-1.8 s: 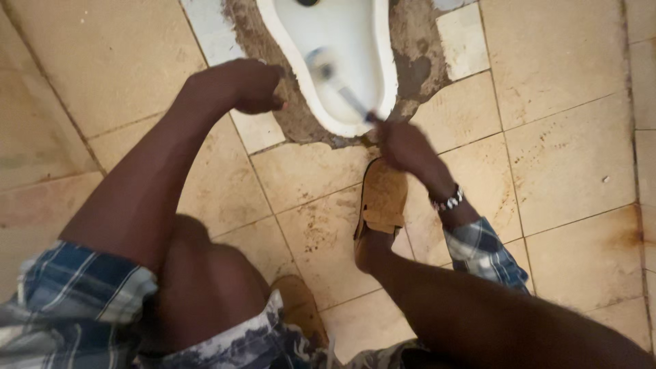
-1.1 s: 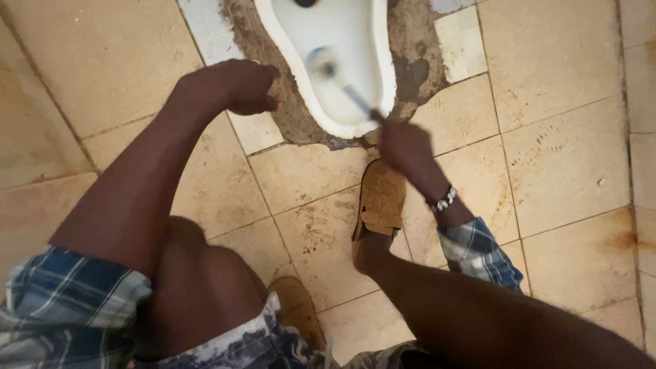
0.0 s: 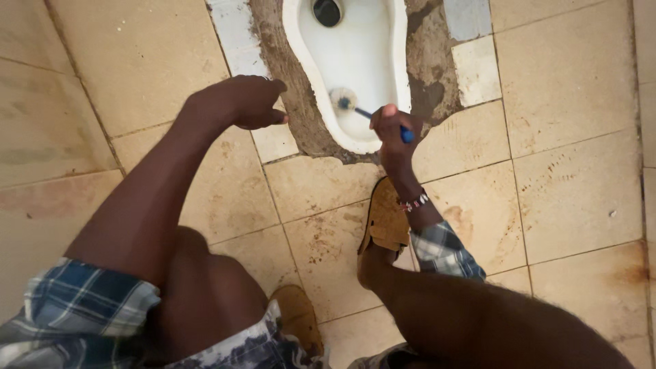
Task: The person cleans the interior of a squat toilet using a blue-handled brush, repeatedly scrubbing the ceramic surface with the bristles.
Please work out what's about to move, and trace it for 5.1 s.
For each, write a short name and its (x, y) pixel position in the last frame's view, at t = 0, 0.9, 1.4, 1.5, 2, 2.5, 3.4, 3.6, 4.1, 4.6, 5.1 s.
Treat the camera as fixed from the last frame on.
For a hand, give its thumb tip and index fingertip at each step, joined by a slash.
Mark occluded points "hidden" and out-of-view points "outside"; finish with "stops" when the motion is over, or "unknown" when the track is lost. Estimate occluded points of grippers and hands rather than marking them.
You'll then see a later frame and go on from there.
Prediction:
blue-handled toilet brush: (365, 114) (378, 105) (371, 107) (371, 91) (362, 98) (364, 93) (354, 64) (362, 45) (362, 60) (366, 47) (349, 41)
left hand: (284, 120)/(279, 87) (278, 123)/(273, 89) (292, 120)/(283, 102) (293, 127)/(293, 101) (271, 120)/(269, 85) (295, 125)/(294, 92) (287, 121)/(285, 87) (284, 120)/(279, 88) (282, 117)/(275, 83) (279, 115)/(272, 84) (283, 114)/(275, 79)
right hand: (390, 104)/(385, 131) (378, 115)/(376, 127) (374, 109)/(378, 130) (375, 101)/(377, 121) (380, 105)/(377, 122) (360, 99)/(369, 123) (324, 79)/(340, 93) (334, 77)/(352, 87) (324, 98)/(346, 109) (347, 98)/(367, 100) (330, 56)/(350, 72)

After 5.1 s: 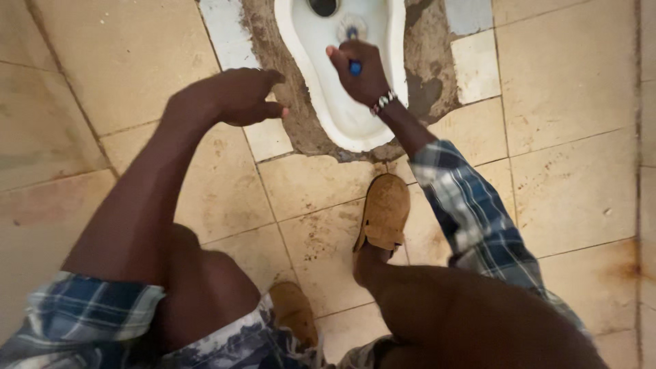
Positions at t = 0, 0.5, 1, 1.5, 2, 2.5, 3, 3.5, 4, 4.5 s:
blue-handled toilet brush: (353, 38) (354, 50) (366, 35) (359, 66) (351, 61) (355, 33) (361, 56) (360, 56) (368, 54) (384, 98)
right hand: (333, 53)/(353, 69) (323, 68)/(342, 82) (367, 39)/(382, 57) (366, 72)/(364, 75) (332, 81)/(350, 95) (353, 49)/(366, 66) (339, 68)/(357, 84) (333, 82)/(352, 94) (342, 82)/(359, 94) (415, 95)/(410, 94)

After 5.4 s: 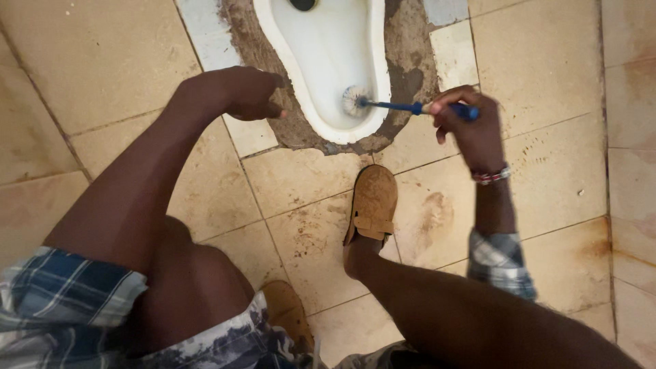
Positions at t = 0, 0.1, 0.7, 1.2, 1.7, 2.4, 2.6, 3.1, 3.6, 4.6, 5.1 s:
blue-handled toilet brush: (400, 107) (399, 111) (328, 77) (316, 53) (324, 60) (324, 58) (321, 62) (348, 77) (316, 48) (311, 49) (344, 89)
left hand: (282, 115)/(275, 83) (279, 114)/(272, 81) (275, 110)/(269, 76) (273, 103)/(267, 68) (289, 107)/(288, 76) (275, 102)/(268, 64) (270, 102)/(263, 64) (271, 102)/(268, 64) (262, 95)/(256, 59) (279, 101)/(278, 61) (275, 90)/(272, 63)
right hand: (435, 104)/(443, 108) (443, 106)/(445, 106) (360, 109)/(360, 101) (352, 91)/(350, 80) (347, 80)/(346, 68) (339, 78)/(340, 76) (336, 85)/(337, 81) (366, 102)/(365, 88) (340, 93)/(333, 72) (322, 69)/(325, 61) (367, 120)/(365, 108)

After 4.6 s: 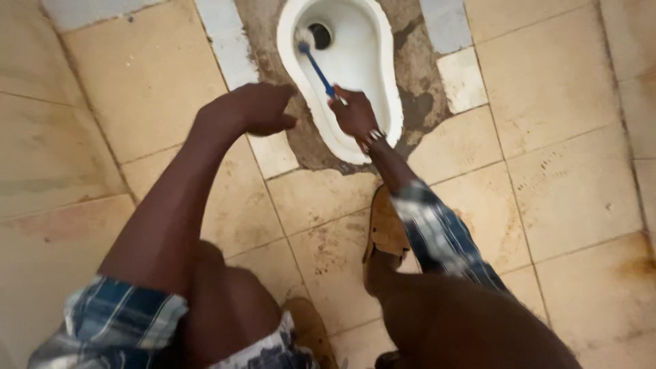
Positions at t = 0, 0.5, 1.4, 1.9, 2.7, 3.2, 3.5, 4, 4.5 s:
blue-handled toilet brush: (321, 75) (354, 111) (344, 104) (348, 104) (368, 102) (348, 123) (350, 125) (364, 103) (362, 123)
left hand: (292, 124)/(291, 87) (288, 114)/(285, 89) (287, 131)/(281, 103) (286, 135)/(282, 111) (286, 136)/(279, 114) (287, 133)/(286, 102) stops
right hand: (332, 93)/(334, 84) (376, 139)/(374, 128) (369, 130)/(366, 117) (362, 131)/(361, 116) (377, 128)/(378, 114) (368, 142)/(366, 134) (369, 144)/(367, 139) (375, 147)/(374, 127) (373, 137)/(379, 142)

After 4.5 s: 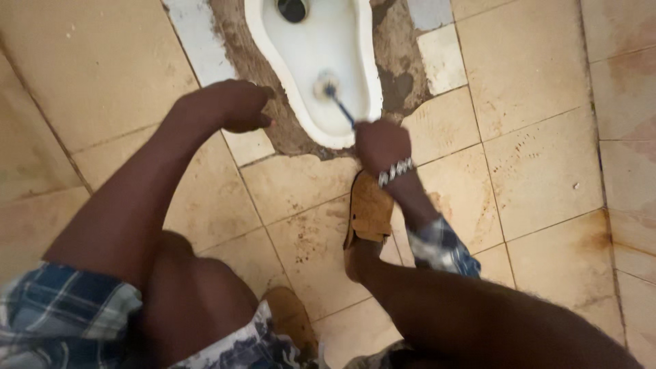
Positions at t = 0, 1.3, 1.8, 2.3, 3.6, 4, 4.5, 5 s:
blue-handled toilet brush: (345, 112) (336, 101) (327, 107) (338, 81) (354, 98) (329, 106) (354, 87) (352, 61)
right hand: (357, 126)/(363, 131) (351, 121)/(343, 106) (355, 143)/(341, 121) (360, 113)/(350, 90) (370, 126)/(366, 111) (358, 137)/(351, 124) (370, 109)/(368, 102) (365, 89)/(361, 84)

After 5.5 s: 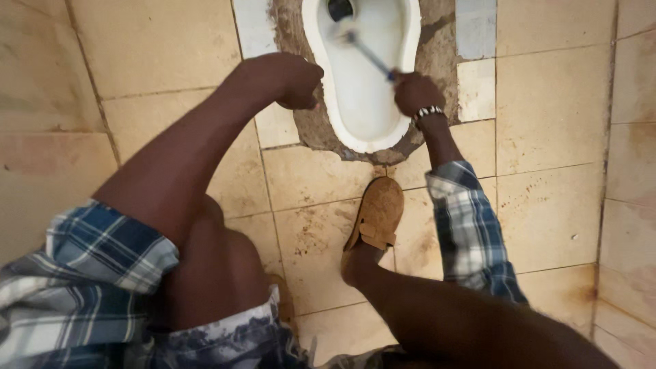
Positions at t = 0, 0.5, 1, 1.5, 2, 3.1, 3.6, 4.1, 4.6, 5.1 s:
blue-handled toilet brush: (374, 59) (380, 48) (380, 53) (389, 103) (381, 120) (383, 110) (399, 104) (388, 110) (389, 88) (392, 112)
left hand: (314, 108)/(309, 86) (312, 106)/(307, 84) (311, 105)/(308, 83) (313, 107)/(311, 82) (309, 109)/(309, 79) (297, 117)/(299, 87) (290, 115)/(292, 83) (296, 114)/(295, 87) (303, 114)/(302, 83) (303, 115)/(300, 87)
right hand: (394, 90)/(386, 81) (393, 76)/(389, 69) (394, 83)/(387, 69) (414, 119)/(419, 107) (402, 126)/(392, 149) (390, 127)/(387, 151) (397, 117)/(408, 139) (404, 113)/(403, 134) (377, 111)/(392, 128) (401, 111)/(406, 136)

